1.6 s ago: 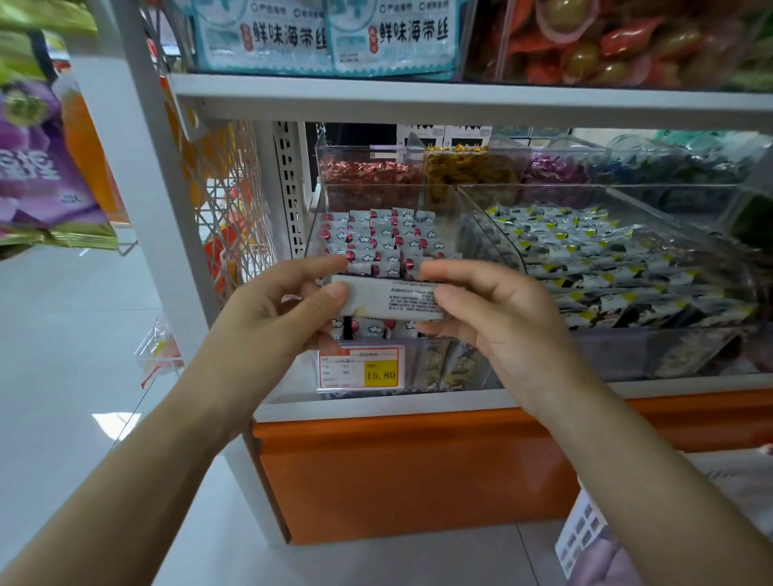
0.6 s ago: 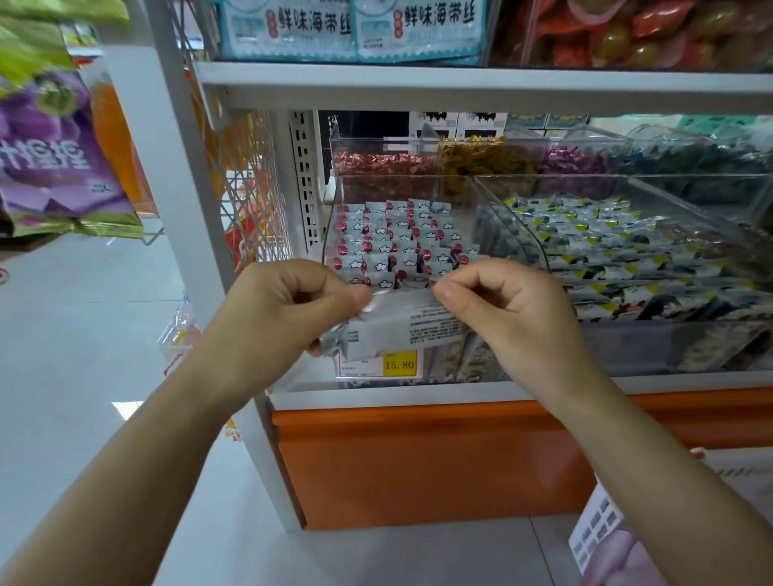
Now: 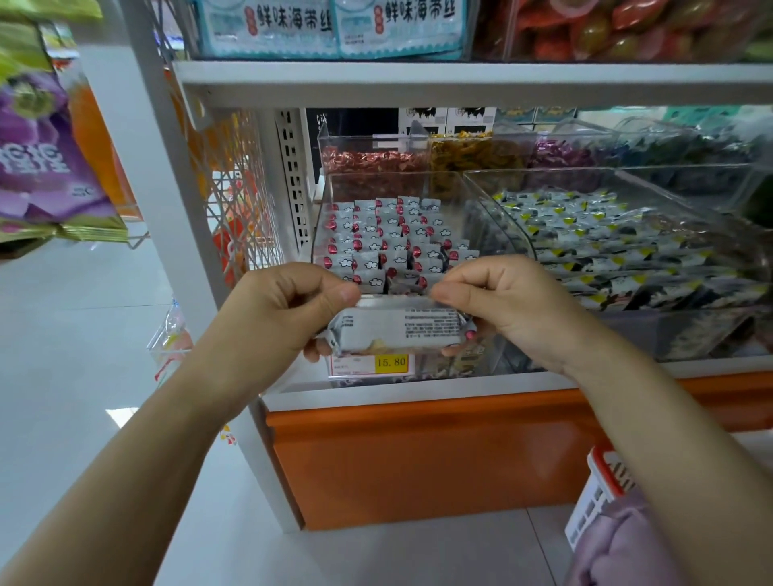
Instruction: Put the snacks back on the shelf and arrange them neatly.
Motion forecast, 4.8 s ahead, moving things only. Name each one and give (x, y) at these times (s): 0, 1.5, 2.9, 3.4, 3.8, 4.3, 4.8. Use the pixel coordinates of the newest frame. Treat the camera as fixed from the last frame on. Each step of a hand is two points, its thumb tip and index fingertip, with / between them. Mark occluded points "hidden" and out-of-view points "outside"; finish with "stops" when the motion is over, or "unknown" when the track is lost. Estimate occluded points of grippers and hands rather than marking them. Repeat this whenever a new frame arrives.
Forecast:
small white and yellow cartoon snack packet: (397, 325) (405, 274) hidden hidden hidden hidden hidden
small white and yellow cartoon snack packet: hidden hidden (399, 244) (364, 258) (387, 269) (375, 286) (386, 310)
left hand: (357, 285)/(361, 308) (346, 319)/(348, 279) (341, 259)/(343, 255) (303, 258)/(310, 275) (328, 278)/(321, 271) (342, 277)/(344, 253) (366, 288)/(345, 303)
right hand: (432, 292)/(422, 306) (405, 243)/(409, 217) (454, 218)/(443, 224) (426, 277)/(416, 256) (442, 249)/(438, 254) (411, 273)/(404, 259) (407, 268)/(405, 276)

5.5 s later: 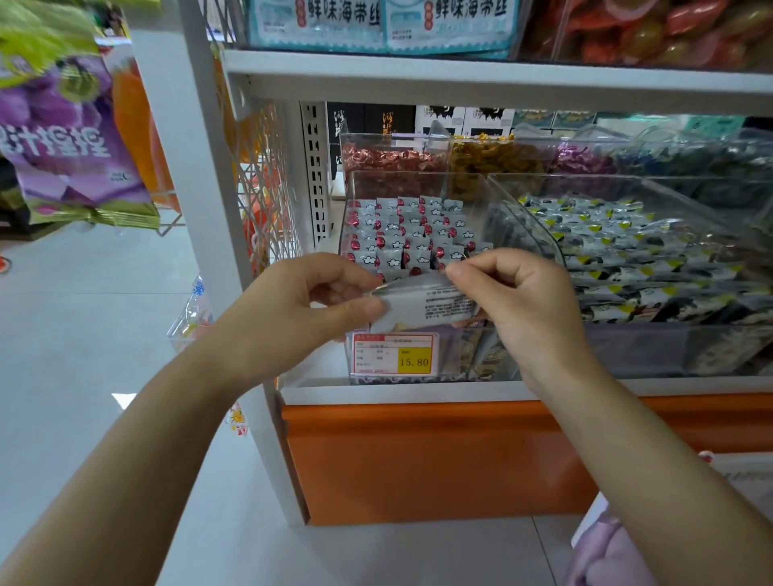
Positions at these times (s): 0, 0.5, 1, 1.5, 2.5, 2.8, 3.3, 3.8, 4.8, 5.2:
small white and yellow cartoon snack packet: (419, 303) (411, 301) (409, 301) (428, 248) (394, 275) hidden hidden hidden hidden hidden
small white and yellow cartoon snack packet: hidden hidden hidden hidden hidden (393, 274) (432, 232) (411, 251) (420, 278) (419, 290)
left hand: (384, 302)/(388, 285) (362, 287)/(378, 283) (390, 292)/(398, 267) (384, 244)/(379, 215) (388, 307)/(362, 260) (385, 294)/(363, 258) (367, 241)/(356, 208) (346, 237)/(356, 249) (380, 262)/(392, 249) (385, 273)/(400, 264)
right hand: (446, 264)/(442, 277) (447, 265)/(440, 273) (446, 271)/(439, 288) (460, 250)/(466, 219) (397, 258)/(378, 259) (376, 275)/(384, 266) (490, 192)/(484, 197) (469, 265)/(458, 241) (456, 259)/(447, 248) (442, 269)/(436, 260)

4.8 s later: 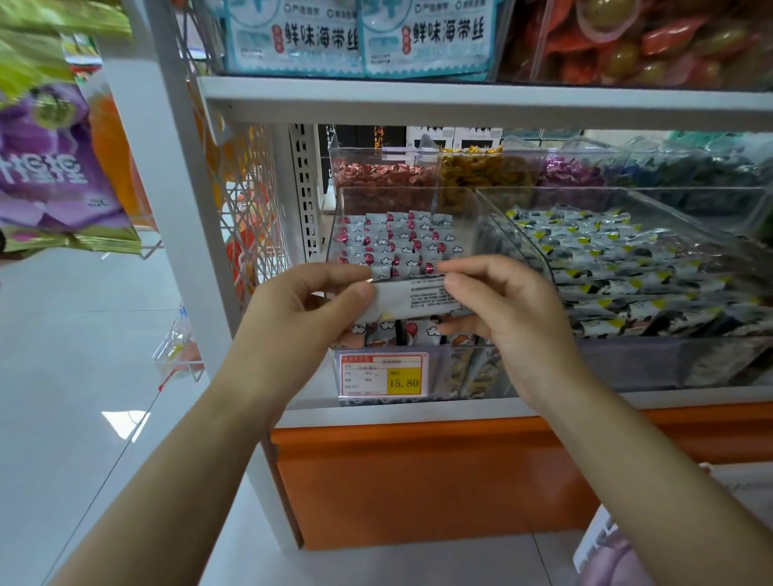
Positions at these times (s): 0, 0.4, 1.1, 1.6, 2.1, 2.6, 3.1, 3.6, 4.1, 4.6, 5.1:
small white and yellow cartoon snack packet: (406, 298) (405, 312) (398, 325) (407, 334) (471, 256) (415, 253) (381, 298) hidden hidden hidden hidden
small white and yellow cartoon snack packet: hidden hidden hidden hidden hidden hidden hidden (378, 265) (423, 273) (397, 279) (415, 296)
left hand: (365, 283)/(377, 270) (371, 294)/(385, 285) (361, 290)/(373, 307) (377, 310)/(384, 315) (379, 278)/(382, 251) (392, 313)/(383, 305) (370, 306)/(368, 283) (343, 285)/(349, 263) (363, 273)/(377, 302) (317, 263)/(337, 311) (350, 298)/(358, 311)
right hand: (443, 279)/(433, 267) (428, 289)/(422, 280) (422, 289)/(416, 306) (440, 298)/(424, 317) (495, 243)/(498, 252) (408, 230)/(424, 218) (376, 286)/(368, 288) (367, 243)/(374, 247) (484, 259)/(476, 264) (465, 293)/(453, 279) (492, 267)/(475, 270)

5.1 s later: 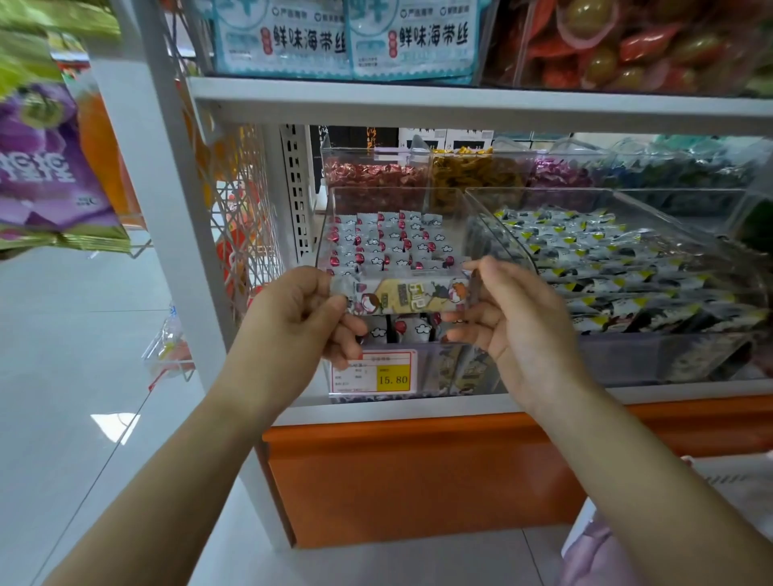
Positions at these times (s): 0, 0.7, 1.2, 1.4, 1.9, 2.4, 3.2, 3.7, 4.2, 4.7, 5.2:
small white and yellow cartoon snack packet: (403, 294) (394, 308) (393, 326) (388, 328) (402, 325) (438, 245) hidden hidden hidden hidden hidden
small white and yellow cartoon snack packet: hidden hidden hidden hidden hidden hidden (371, 243) (400, 223) (391, 278) (399, 272) (398, 289)
left hand: (339, 296)/(347, 309) (334, 285)/(366, 265) (366, 297)/(352, 309) (353, 291)/(336, 321) (366, 305)/(360, 311) (362, 284)/(347, 239) (370, 297)/(342, 234) (337, 264)/(313, 214) (328, 263)/(334, 282) (339, 289)/(343, 268) (338, 294)/(355, 263)
right hand: (478, 265)/(462, 269) (431, 298)/(426, 293) (431, 295)/(426, 308) (425, 298)/(421, 311) (438, 294)/(430, 314) (456, 235)/(474, 224) (373, 230)/(365, 233) (446, 190)/(442, 192) (445, 290)/(436, 272) (453, 291)/(458, 267) (465, 264)/(451, 265)

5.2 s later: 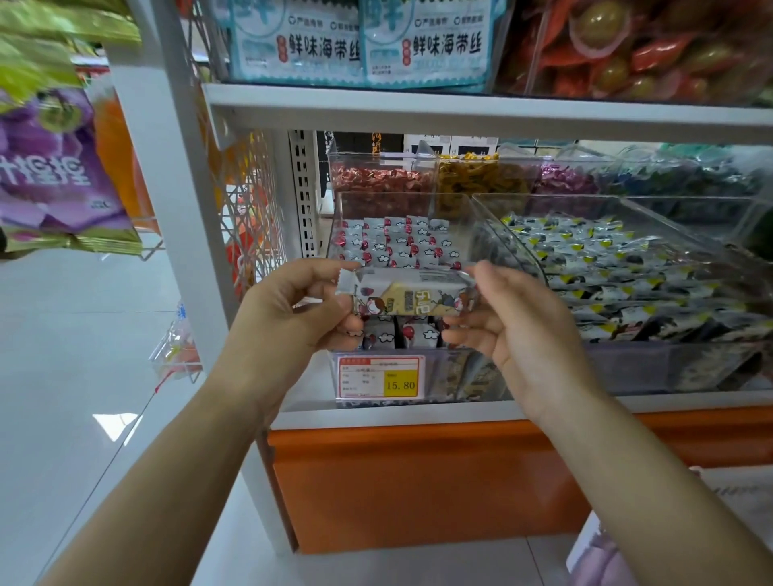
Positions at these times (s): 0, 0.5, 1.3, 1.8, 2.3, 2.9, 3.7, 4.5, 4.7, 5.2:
small white and yellow cartoon snack packet: (407, 295) (404, 305) (409, 332) (413, 324) (419, 324) (440, 251) (380, 249) hidden hidden hidden
small white and yellow cartoon snack packet: hidden hidden hidden hidden hidden hidden hidden (410, 245) (409, 282) (409, 289)
left hand: (347, 299)/(364, 268) (364, 290)/(375, 277) (375, 306)/(367, 332) (383, 317)/(380, 302) (373, 307)/(386, 298) (369, 283)/(349, 238) (382, 301)/(353, 242) (358, 268)/(332, 228) (350, 273)/(352, 264) (344, 281)/(352, 290)
right hand: (475, 270)/(460, 272) (449, 289)/(433, 273) (438, 291)/(429, 299) (439, 293)/(433, 312) (466, 292)/(446, 310) (461, 240)/(474, 231) (381, 229)/(369, 235) (453, 230)/(451, 234) (461, 274)/(455, 273) (464, 309)/(457, 288)

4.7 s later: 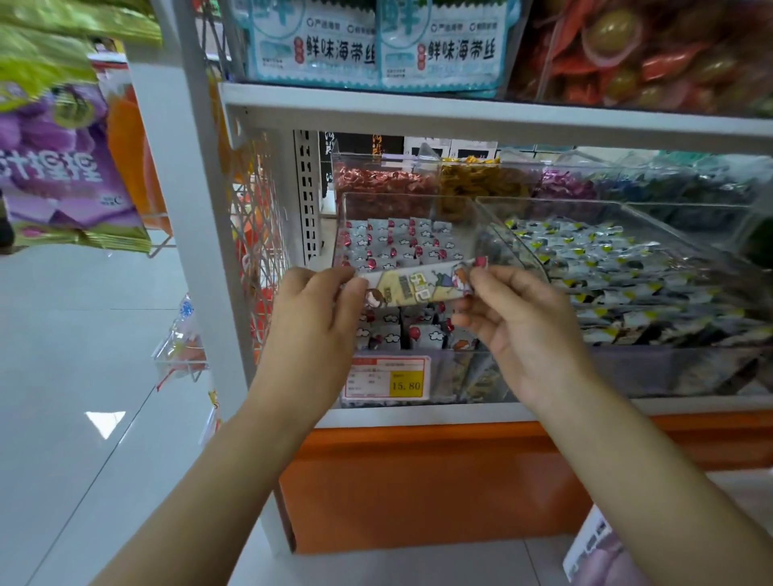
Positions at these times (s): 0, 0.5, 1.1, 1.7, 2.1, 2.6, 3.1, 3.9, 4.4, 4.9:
small white and yellow cartoon snack packet: (417, 284) (417, 291) (424, 292) (416, 314) (433, 334) (418, 342) (440, 328) (409, 217) (379, 246) hidden
left hand: (359, 274)/(360, 265) (353, 282)/(360, 290) (368, 301)/(372, 271) (388, 299)/(376, 290) (415, 307)/(413, 320) (374, 308)/(392, 331) (405, 310)/(416, 303) (393, 301)/(355, 235) stops
right hand: (469, 276)/(463, 276) (471, 312)/(464, 291) (482, 297)/(483, 292) (452, 306)/(447, 286) (458, 303)/(459, 325) (445, 316)/(441, 331) (475, 305)/(459, 324) (416, 207)/(420, 193) (371, 247)/(373, 244) (368, 240)/(373, 235)

